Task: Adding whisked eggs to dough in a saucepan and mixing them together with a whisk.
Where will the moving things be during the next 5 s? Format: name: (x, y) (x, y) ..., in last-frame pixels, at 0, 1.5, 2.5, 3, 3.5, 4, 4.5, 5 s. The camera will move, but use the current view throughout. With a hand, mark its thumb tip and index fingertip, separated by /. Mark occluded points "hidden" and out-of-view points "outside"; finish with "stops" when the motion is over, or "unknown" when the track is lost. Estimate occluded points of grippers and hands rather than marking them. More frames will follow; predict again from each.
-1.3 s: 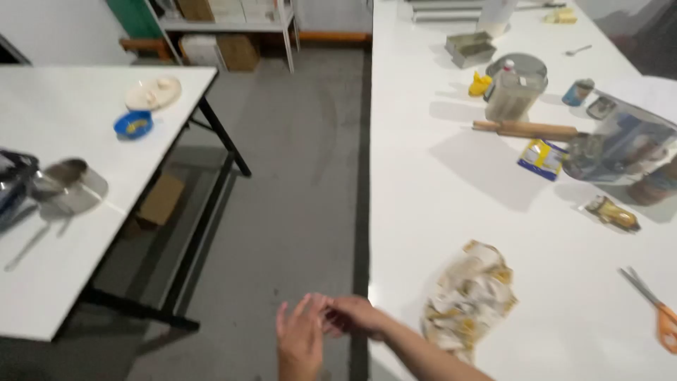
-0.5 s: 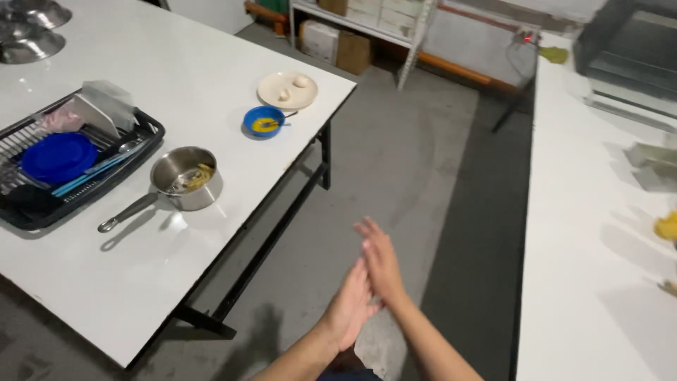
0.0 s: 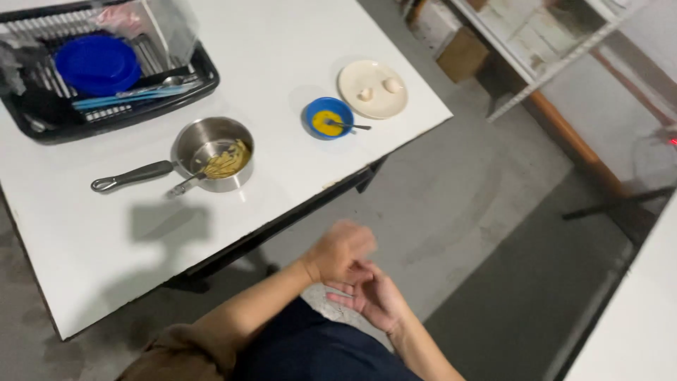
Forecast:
steel saucepan with dark handle: (214, 153) (231, 145) (256, 144) (267, 149) (272, 146) (265, 170) (274, 149) (277, 149)
metal whisk: (198, 178) (241, 123) (263, 122) (272, 114) (286, 121) (265, 131) (286, 134) (286, 125)
left hand: (372, 277)/(374, 243) (215, 187)/(204, 197) (241, 184)/(231, 193) (252, 188)/(241, 196) (257, 186)/(244, 196) (254, 216)/(255, 219) (258, 185)/(248, 195) (256, 184)/(247, 186)
right hand: (362, 258)/(339, 261) (240, 96)/(256, 113) (268, 91)/(276, 110) (275, 84)/(284, 105) (295, 93)/(296, 109) (261, 99)/(265, 120) (281, 110)/(279, 121) (284, 90)/(287, 113)

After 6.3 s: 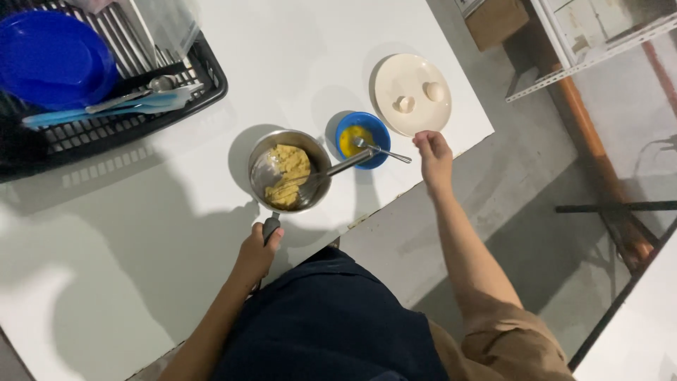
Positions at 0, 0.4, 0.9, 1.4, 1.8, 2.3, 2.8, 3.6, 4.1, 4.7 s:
small blue bowl: (362, 141) (362, 141) (362, 141) (362, 141) (361, 144) (361, 145) (360, 144) (368, 143) (390, 146) (387, 172)
metal fork: (384, 151) (377, 153) (376, 155) (379, 144) (382, 149) (377, 152) (371, 160) (384, 164) (402, 147) (402, 186)
left hand: (281, 231)/(268, 234) (285, 221)/(272, 230) (338, 203)/(328, 196) (356, 179)/(342, 177) (348, 169)/(335, 163) (351, 166)/(340, 162) (350, 171)/(336, 162) (357, 168)/(337, 155) (374, 169)/(360, 153) (363, 193)/(353, 170)
right hand: (428, 133)/(419, 135) (390, 158)/(392, 160) (395, 153)/(395, 152) (396, 154)/(394, 155) (397, 152)/(396, 155) (391, 162)/(386, 163) (385, 154)/(386, 157) (398, 159)/(400, 163) (417, 157)/(414, 162) (420, 195)/(421, 203)

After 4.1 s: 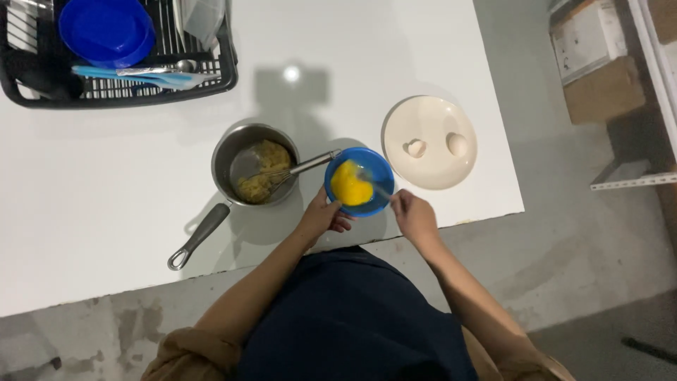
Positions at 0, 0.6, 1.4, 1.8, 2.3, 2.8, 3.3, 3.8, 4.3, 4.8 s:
small blue bowl: (359, 182) (330, 205) (220, 167) (201, 144) (214, 139) (219, 136) (226, 140) (224, 140) (229, 133) (228, 130)
metal fork: (379, 188) (348, 226) (256, 206) (269, 184) (270, 170) (268, 167) (267, 158) (264, 148) (280, 151) (284, 151)
left hand: (339, 201)/(336, 181) (304, 219)/(310, 193) (200, 184)/(204, 153) (188, 166)/(172, 123) (194, 160)/(180, 121) (202, 156)/(186, 120) (204, 157)/(192, 122) (202, 159)/(191, 121) (199, 160)/(194, 122) (195, 163)/(194, 125)
right hand: (391, 205)/(389, 209) (360, 244)/(363, 254) (268, 219)/(268, 220) (280, 190)/(285, 196) (272, 183)/(276, 195) (275, 172)/(280, 181) (279, 176)/(278, 174) (277, 166)/(287, 174) (286, 171)/(291, 170) (292, 183)/(294, 172)

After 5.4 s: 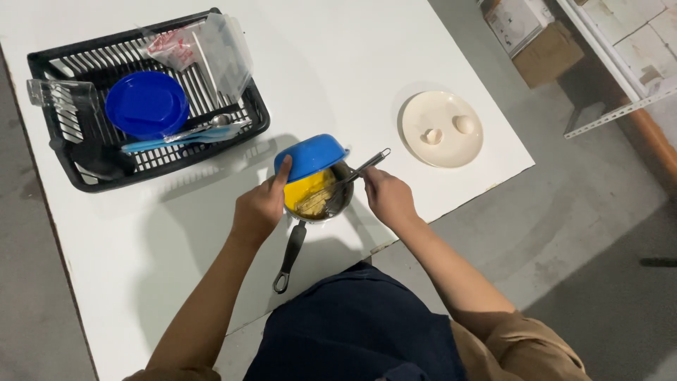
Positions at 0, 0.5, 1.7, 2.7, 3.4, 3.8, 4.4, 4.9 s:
steel saucepan with dark handle: (317, 188) (317, 188) (317, 188) (317, 184) (322, 184) (323, 183) (338, 187) (343, 184)
metal whisk: (349, 178) (349, 178) (349, 178) (333, 184) (335, 196) (336, 184) (341, 205) (351, 186)
small blue bowl: (310, 158) (314, 150) (260, 180) (219, 204) stops
metal fork: (350, 168) (347, 164) (282, 188) (237, 199) stops
left hand: (280, 187)/(285, 158) (287, 189)/(285, 154) (246, 210)/(247, 199) (314, 240)/(308, 240) (319, 240)/(316, 239) (321, 238)/(317, 238) (329, 244)/(322, 237) (331, 239)/(327, 240)
right hand: (367, 185)/(366, 180) (368, 191)/(359, 169) (340, 142)/(345, 130) (351, 194)/(352, 195) (351, 199)/(355, 198) (351, 196)/(353, 194) (344, 180)/(348, 178) (356, 210)/(358, 210)

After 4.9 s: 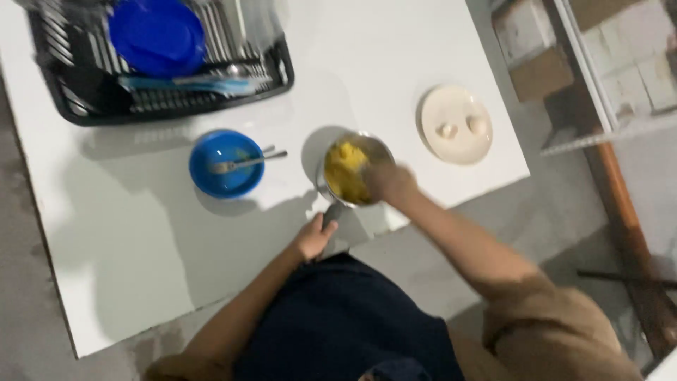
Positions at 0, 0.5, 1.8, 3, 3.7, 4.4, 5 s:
steel saucepan with dark handle: (357, 169) (364, 179) (370, 172) (376, 182) (377, 184) (385, 189) (387, 187)
metal whisk: (370, 173) (376, 178) (381, 175) (395, 182) (401, 207) (391, 215) (395, 212)
right hand: (371, 198)/(371, 198) (377, 205)/(376, 201) (380, 200)/(388, 198) (399, 197)/(391, 192) (408, 194)/(401, 184) (394, 218)/(395, 219) (412, 201)/(410, 194)

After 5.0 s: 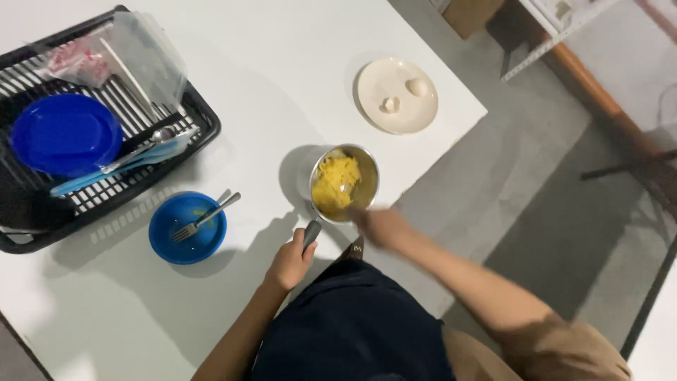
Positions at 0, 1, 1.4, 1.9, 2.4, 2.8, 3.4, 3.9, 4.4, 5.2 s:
steel saucepan with dark handle: (342, 184) (340, 176) (350, 178) (357, 168) (366, 166) (362, 159) (366, 156) (352, 156) stops
metal whisk: (353, 208) (366, 175) (386, 187) (382, 167) (395, 195) (375, 169) (390, 177) (372, 160) (366, 167) (368, 146)
left hand: (314, 244)/(303, 236) (316, 236)/(306, 230) (325, 237)/(314, 228) (344, 230)/(331, 227) (355, 228)/(340, 223) (353, 220)/(337, 217) (359, 215)/(344, 215) (354, 218)/(338, 217) (342, 222)/(331, 222) (347, 215)/(334, 218)
right hand: (371, 188)/(368, 181) (372, 188)/(372, 181) (384, 187)/(378, 177) (392, 177)/(384, 173) (405, 167)/(396, 163) (383, 176)/(382, 178) (402, 191)/(389, 179) (385, 175)/(375, 160) (377, 177)/(365, 175) (390, 147)/(384, 139)

